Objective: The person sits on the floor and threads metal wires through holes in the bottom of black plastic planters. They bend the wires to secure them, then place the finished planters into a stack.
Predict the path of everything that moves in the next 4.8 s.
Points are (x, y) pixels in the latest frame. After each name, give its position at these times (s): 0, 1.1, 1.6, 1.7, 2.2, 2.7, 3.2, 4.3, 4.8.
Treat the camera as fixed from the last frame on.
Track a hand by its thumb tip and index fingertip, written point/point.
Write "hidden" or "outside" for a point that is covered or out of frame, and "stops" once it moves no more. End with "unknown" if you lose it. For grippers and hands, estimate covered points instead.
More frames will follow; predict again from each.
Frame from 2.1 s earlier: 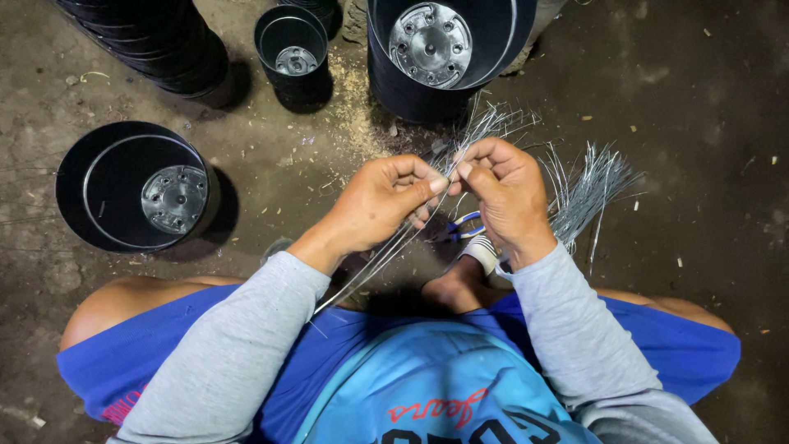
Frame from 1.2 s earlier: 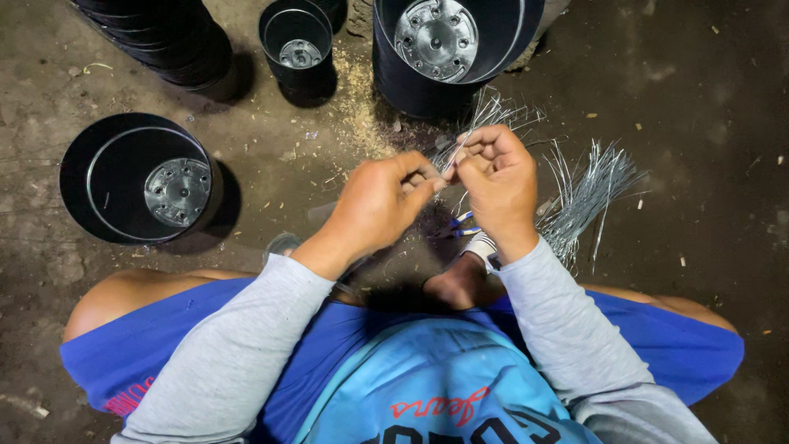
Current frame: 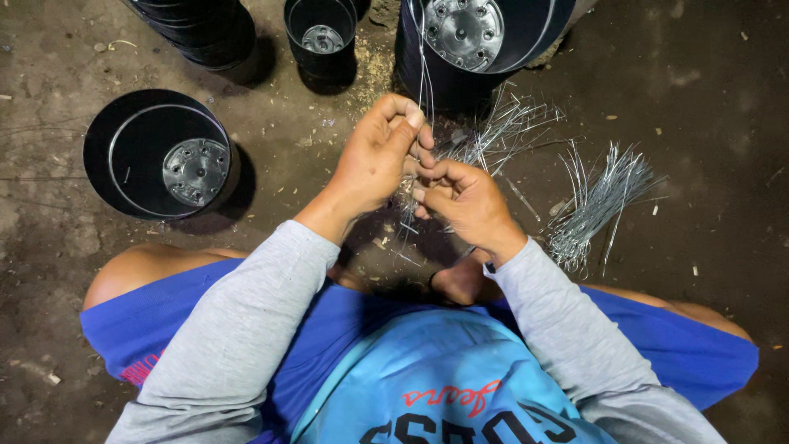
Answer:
black plastic planter: (478, 21) (478, 21) (478, 21) (478, 21) (478, 21) (478, 21) (478, 21) (607, 62) (566, 230)
three-strand wire hanger with loop: (419, 142) (427, 131) (427, 134) (426, 138) (417, 142) (446, 148) (454, 147) (730, 164) (699, 138)
left hand: (418, 114)/(421, 120) (410, 113)/(420, 102) (415, 116)/(426, 107) (420, 121)/(425, 106) (411, 115)/(429, 110) (432, 122)/(447, 115) (445, 127)/(462, 116) (512, 57)/(516, 53) (503, 186)/(501, 175)
right hand: (420, 190)/(419, 175) (461, 227)/(458, 214) (469, 228)/(465, 212) (464, 231)/(459, 213) (469, 214)/(470, 191) (482, 218)/(472, 212) (513, 249)/(503, 241) (595, 212)/(604, 193) (589, 200)/(606, 172)

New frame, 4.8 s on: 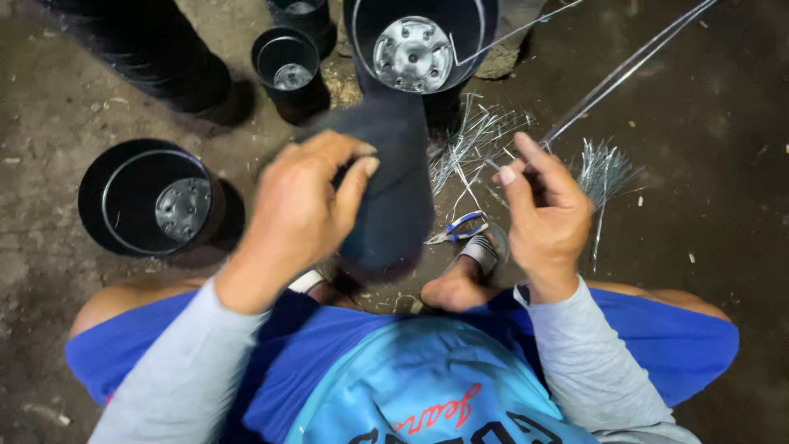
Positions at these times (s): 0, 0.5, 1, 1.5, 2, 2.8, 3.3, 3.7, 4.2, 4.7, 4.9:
black plastic planter: (367, 183) (408, 233) (382, 221) (387, 252) (390, 248) (398, 243) (410, 250) (410, 245) (404, 245) stops
three-strand wire hanger with loop: (604, 80) (480, 93) (439, 107) (411, 121) (436, 129) (513, 167) (483, 148) (508, 134) (480, 138) (522, 149) (482, 133)
left hand: (377, 161)/(373, 150) (390, 207)/(396, 202) (400, 217)/(398, 207) (415, 241)/(406, 225) (416, 250)/(414, 246) (418, 266)/(423, 266) (427, 262)/(418, 246) (433, 243)/(438, 237) (431, 241)/(428, 237) (440, 255)/(438, 243) (429, 255)/(432, 246)
right hand: (506, 172)/(518, 137) (428, 204)/(425, 169) (422, 218)/(416, 187) (417, 241)/(409, 214) (423, 257)/(423, 225) (432, 270)/(434, 259) (441, 259)/(436, 253) (444, 253)/(443, 253) (437, 265)/(443, 265) (434, 259)/(446, 258) (435, 276)/(436, 266)

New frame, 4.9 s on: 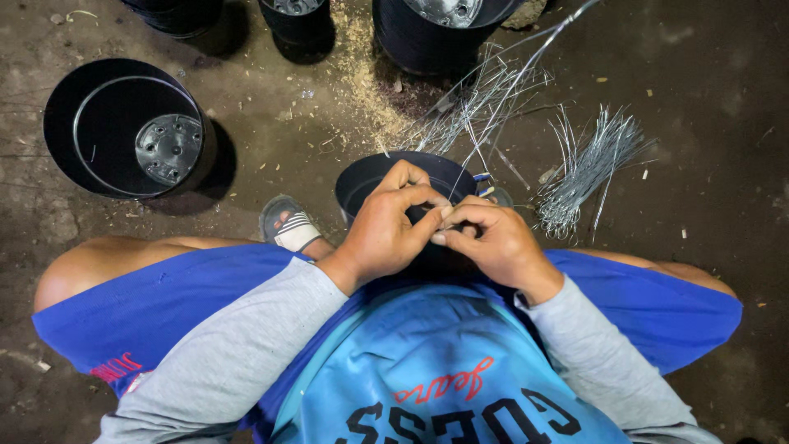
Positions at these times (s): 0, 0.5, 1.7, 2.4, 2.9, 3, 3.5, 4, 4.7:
black plastic planter: (407, 210) (409, 208) (415, 175) (426, 193) (416, 191) (414, 192) (432, 191) (422, 187) (406, 181)
three-strand wire hanger with loop: (508, 92) (505, 88) outside (416, 26) (355, 34) (361, 31) (384, 10) (381, 5) outside
left hand: (440, 216)/(443, 207) (440, 205)/(443, 195) (380, 77)/(374, 85) (448, 174)/(441, 146) (409, 157)/(418, 154) (403, 157)/(412, 153) (413, 141)/(422, 140) (407, 136)/(417, 135) (404, 141)/(411, 134)
right hand: (441, 238)/(442, 227) (441, 239)/(443, 224) (532, 126)/(536, 123) (477, 118)/(479, 123) (475, 122)/(475, 117) (467, 129)/(465, 126) (485, 120)/(482, 118) (476, 121)/(475, 117) (455, 141)/(456, 133)

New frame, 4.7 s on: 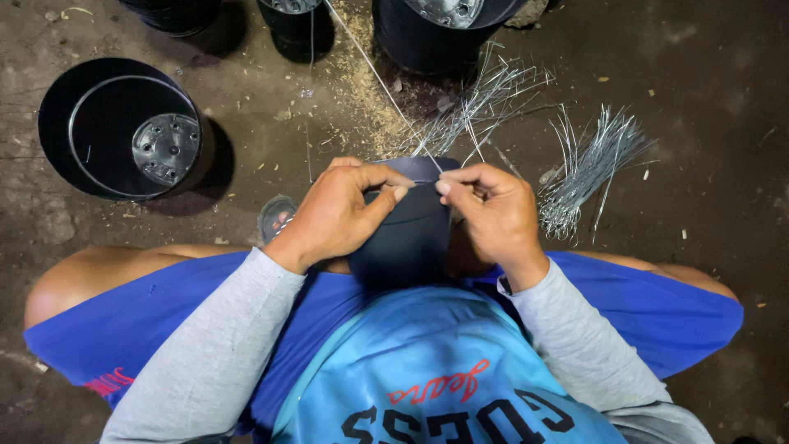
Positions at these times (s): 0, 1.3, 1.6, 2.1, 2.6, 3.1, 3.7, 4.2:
black plastic planter: (402, 222) (416, 209) (431, 218) (406, 222) (398, 215) (380, 212) (385, 231) (398, 222)
three-strand wire hanger with loop: (376, 76) (373, 165) (376, 165) (372, 129) (367, 139) (391, 170) (362, 138) (413, 183)
left hand: (400, 194)/(405, 187) (394, 242)/(400, 239) (406, 239)/(409, 236) (418, 233)/(416, 220) (426, 229)/(428, 223) (414, 216)/(407, 221) (417, 221)/(414, 219) (364, 172)/(345, 179)
right hand: (443, 187)/(443, 181) (430, 256)/(440, 249) (432, 256)/(440, 247) (432, 246)/(430, 225) (431, 231)/(432, 231) (419, 239)/(423, 237) (417, 242)/(419, 236) (427, 240)/(429, 236)

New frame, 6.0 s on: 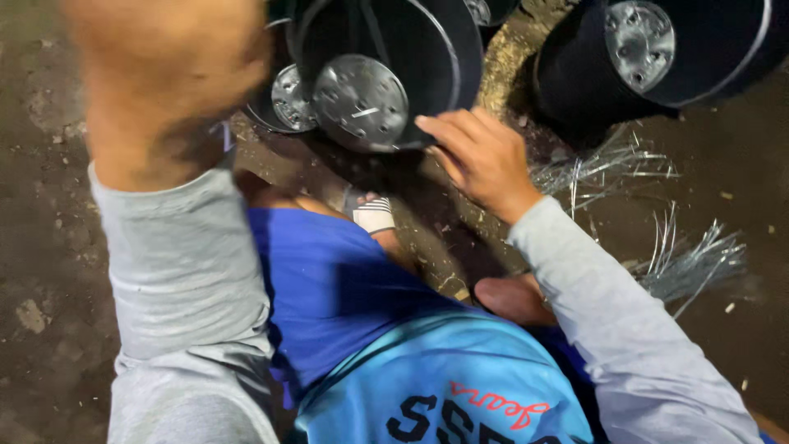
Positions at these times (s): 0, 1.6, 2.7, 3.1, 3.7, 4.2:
three-strand wire hanger with loop: hidden hidden hidden (638, 250) (614, 205) (631, 184)
left hand: outside/(216, 2) (299, 26)/(289, 42) (510, 98)/(542, 30) (513, 134)/(542, 81) (584, 211)/(589, 202) (585, 205)/(585, 196)
right hand: (434, 151)/(424, 123) (585, 196)/(603, 182) (716, 253)/(726, 246) (652, 266)/(642, 257) (634, 218)/(645, 204) (654, 191)/(650, 178)

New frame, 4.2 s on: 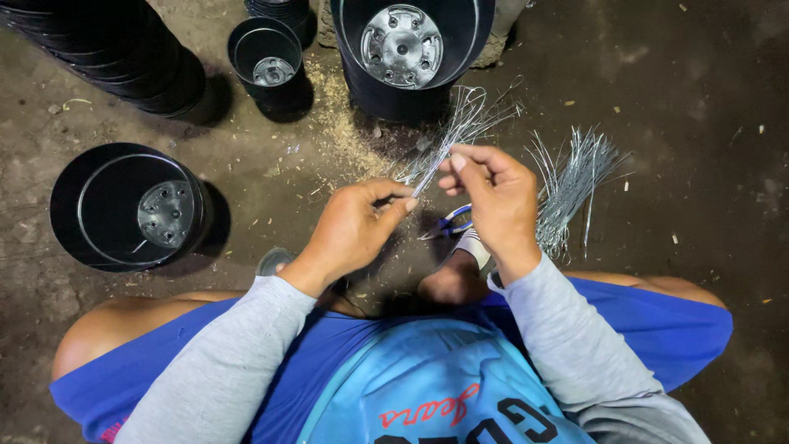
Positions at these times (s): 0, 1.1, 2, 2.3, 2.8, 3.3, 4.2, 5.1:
three-strand wire hanger with loop: (438, 166) (414, 198) (397, 194) (391, 187) (376, 166) (343, 149) (346, 129) (655, 103)
black plastic planter: (411, 30) (411, 30) (411, 30) (411, 30) (411, 30) (411, 30) (411, 30) (405, 15)
left hand: (410, 205)/(411, 195) (408, 169)/(416, 149) (391, 157)/(398, 136) (382, 150)/(389, 132) (365, 129)/(371, 109) (331, 100)/(334, 84) (325, 112)/(327, 120) (465, 83)/(447, 72)
right hand: (458, 162)/(452, 152) (425, 160)/(420, 159) (408, 164)/(403, 151) (399, 172)/(395, 145) (403, 158)/(402, 142) (408, 247)/(394, 242) (424, 265)/(437, 252) (528, 194)/(530, 186)

